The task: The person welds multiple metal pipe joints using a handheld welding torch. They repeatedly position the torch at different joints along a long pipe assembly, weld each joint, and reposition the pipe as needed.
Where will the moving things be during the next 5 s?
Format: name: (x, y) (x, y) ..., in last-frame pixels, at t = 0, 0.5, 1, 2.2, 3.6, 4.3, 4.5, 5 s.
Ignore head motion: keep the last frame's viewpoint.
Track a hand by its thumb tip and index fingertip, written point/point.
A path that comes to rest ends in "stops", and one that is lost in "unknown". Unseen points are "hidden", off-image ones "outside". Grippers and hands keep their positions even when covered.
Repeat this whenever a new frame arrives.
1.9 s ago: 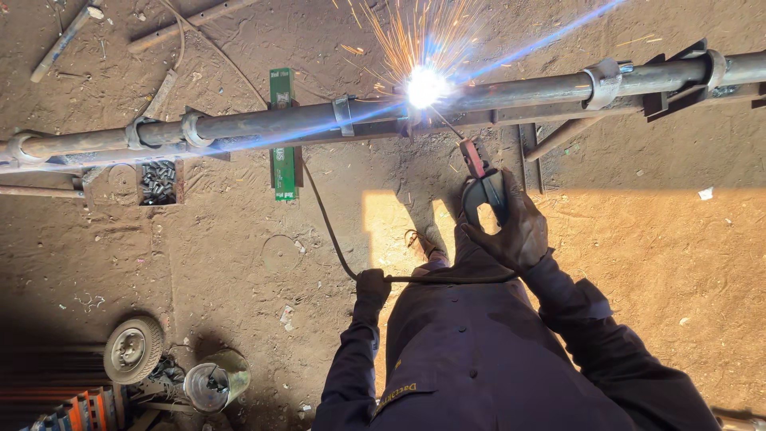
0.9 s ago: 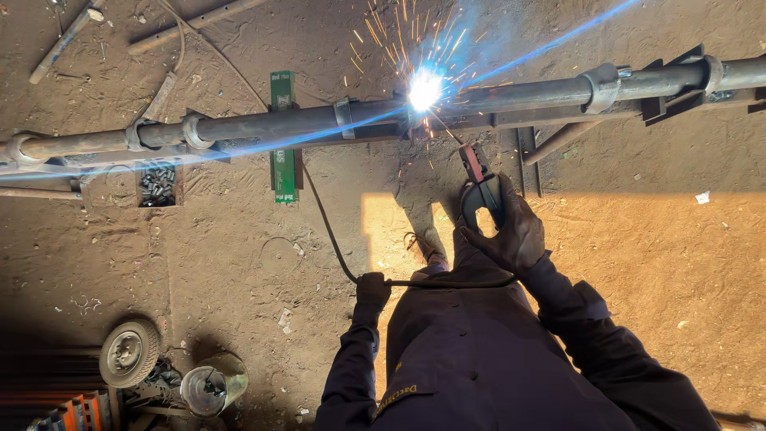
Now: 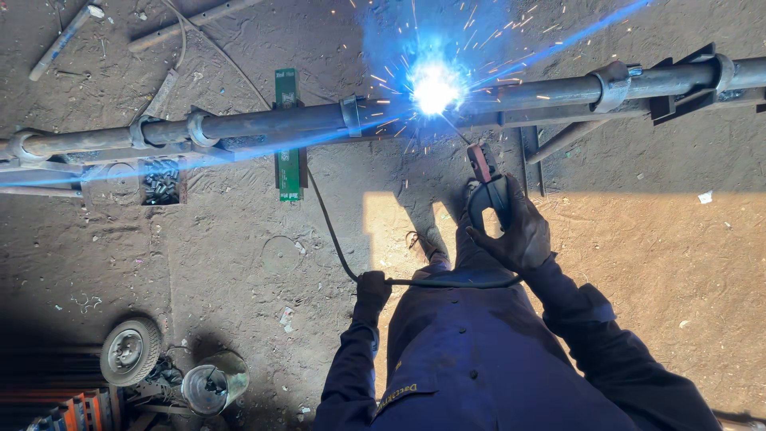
welding electrode holder with red jaws: (487, 189) (539, 183) (537, 161) (397, 169) (364, 197) (337, 203) (342, 203) (369, 199)
black welding cable: (407, 281) (420, 275) (445, 217) (353, 201) (324, 210) (307, 166) (313, 157) (327, 154)
left hand: (393, 276)/(386, 279) (414, 265)/(401, 266) (441, 236)/(433, 223) (219, 167)/(208, 161) (198, 186)/(197, 169) (197, 183)/(192, 171) (190, 183)/(181, 177) (180, 166)/(171, 169)
right hand: (469, 231)/(513, 174) (517, 217)/(557, 169) (505, 199)/(556, 142) (378, 203)/(406, 148) (346, 225)/(374, 173) (314, 231)/(351, 184) (319, 236)/(361, 191) (343, 228)/(386, 180)

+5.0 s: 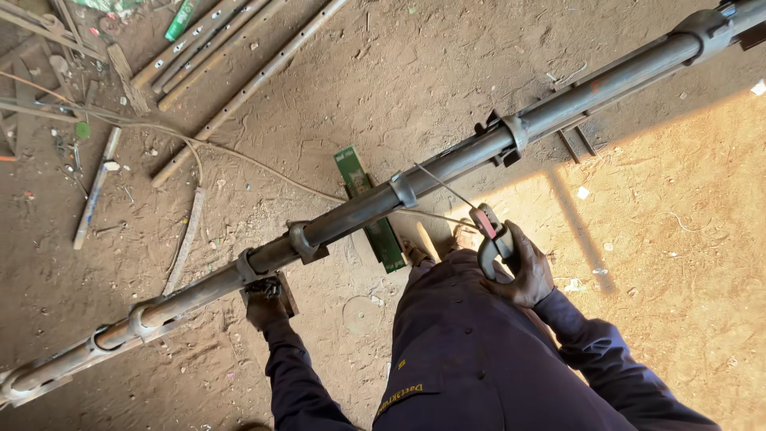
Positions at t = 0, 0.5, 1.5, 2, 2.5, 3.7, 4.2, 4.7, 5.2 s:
welding electrode holder with red jaws: (497, 243) (523, 229) (558, 243) (555, 244) (549, 247) (465, 274) (453, 256) (441, 251) (424, 252)
black welding cable: (433, 215) (461, 208) (490, 212) (489, 212) (486, 214) (419, 283) (419, 283) (410, 279) (397, 279)
left hand: (272, 280)/(265, 286) (347, 232)/(342, 221) (435, 157)/(437, 153) (437, 157)/(435, 155) (437, 157)/(435, 154) (287, 215)/(280, 211) (281, 211)/(274, 205) (288, 209)/(282, 204) (293, 210)/(289, 206)
right hand: (482, 282)/(508, 219) (504, 267)/(536, 208) (530, 272)/(572, 223) (528, 276)/(569, 226) (522, 279)/(565, 229) (449, 297)/(466, 282) (444, 280)/(463, 261) (427, 274)/(452, 257) (410, 271)/(436, 255)

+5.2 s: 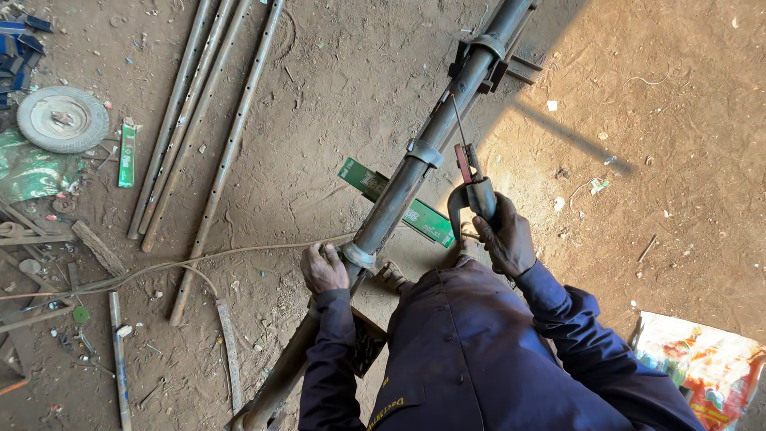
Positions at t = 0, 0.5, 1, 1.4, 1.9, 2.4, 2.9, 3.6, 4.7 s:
welding electrode holder with red jaws: (476, 195) (469, 191) (474, 189) (474, 189) stops
black welding cable: (467, 236) (463, 232) (466, 232) (466, 233) (465, 232) (465, 235) (464, 255) (469, 252) (467, 247)
right hand: (476, 218)/(488, 192) (468, 215)/(484, 188) (472, 214)/(487, 189) (471, 210)/(488, 187) (469, 210)/(486, 186) stops

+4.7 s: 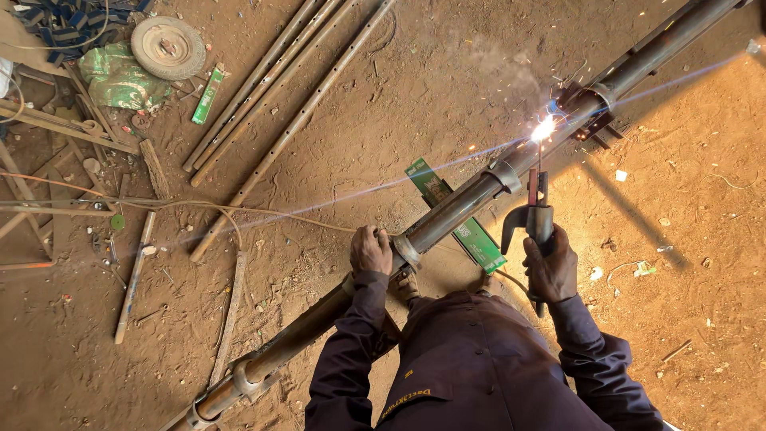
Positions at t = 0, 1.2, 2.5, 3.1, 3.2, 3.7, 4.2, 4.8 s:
welding electrode holder with red jaws: (537, 220) (535, 219) (574, 273) (625, 271) (625, 266) (552, 263) (504, 287) (493, 295)
black welding cable: (512, 279) (512, 276) (536, 286) (595, 317) (606, 322) (502, 243) (453, 252) (535, 292)
left hand: (381, 229)/(375, 229) (381, 231)/(373, 231) (446, 232)/(432, 208) (523, 179)/(507, 148) (498, 199)/(483, 167) (408, 262)/(390, 232) stops
right hand: (526, 240)/(542, 226) (525, 240)/(537, 226) (568, 289)/(578, 276) (631, 283)/(622, 280) (631, 277)/(619, 271) (577, 308)/(558, 253) (510, 336)/(515, 271) (498, 345)/(504, 280)

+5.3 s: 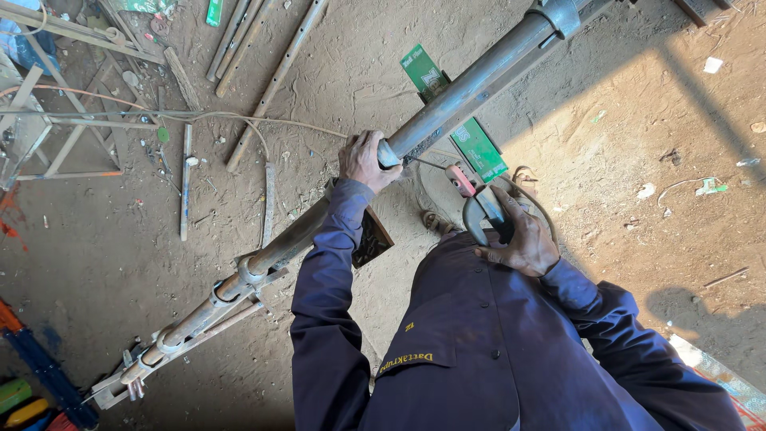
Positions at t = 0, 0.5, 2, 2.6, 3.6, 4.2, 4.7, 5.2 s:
welding electrode holder with red jaws: (482, 204) (481, 205) (476, 205) (523, 188) (462, 148) (466, 93) (438, 64) (436, 69)
black welding cable: (536, 206) (538, 207) (533, 203) (495, 185) (483, 232) (490, 228) (510, 184) (525, 180)
long steel pipe with collars: (443, 111) (445, 112) (449, 113) (447, 108) (417, 129) stops
left hand: (398, 166)/(383, 139) (400, 169)/(385, 139) (393, 168)/(382, 136) (398, 164)/(383, 133) (492, 230)/(494, 219) (463, 245)/(464, 240) (478, 225)/(474, 232) (495, 224)/(494, 237)
right hand: (479, 255)/(496, 186) (476, 256)/(492, 187) (470, 252)/(487, 183) (511, 238)/(541, 176) (499, 194)/(461, 160) (489, 142)/(470, 66) (458, 79)/(427, 54) (458, 79)/(430, 68)

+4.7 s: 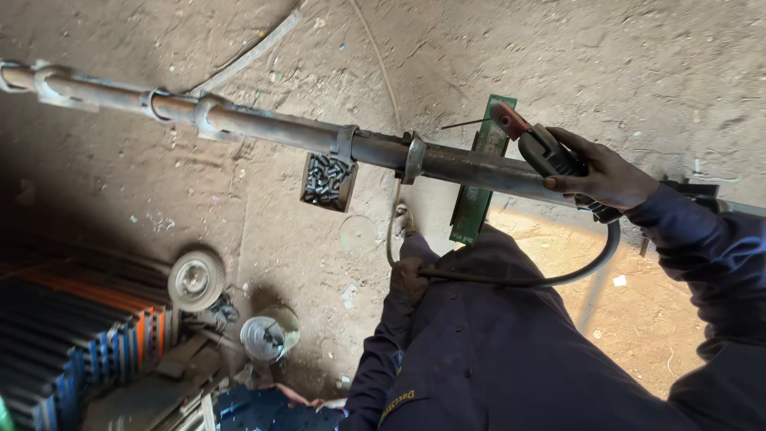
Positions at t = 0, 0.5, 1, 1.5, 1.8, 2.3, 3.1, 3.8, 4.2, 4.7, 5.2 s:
welding electrode holder with red jaws: (545, 153) (537, 153) (532, 153) (529, 154) (528, 155) (525, 163) (454, 239) (434, 242) (433, 241) (428, 245) (430, 239)
black welding cable: (485, 279) (496, 286) (496, 286) (494, 287) (493, 289) (490, 293) (382, 310) (366, 313) stops
left hand: (428, 270)/(421, 270) (440, 279)/(429, 287) (442, 281)/(430, 290) (443, 281)/(428, 290) (444, 284)/(430, 293) (439, 284)/(426, 292) (360, 286)/(348, 291) (348, 293)/(337, 295) stops
right hand: (546, 187)/(544, 133) (546, 186)/(532, 141) (541, 186)/(525, 140) (537, 187)/(522, 143) (535, 187)/(521, 142) (532, 196)/(518, 150) (427, 276)/(483, 239) (401, 269)/(462, 241) (401, 266)/(460, 239) (397, 268)/(452, 239) (400, 266)/(453, 237)

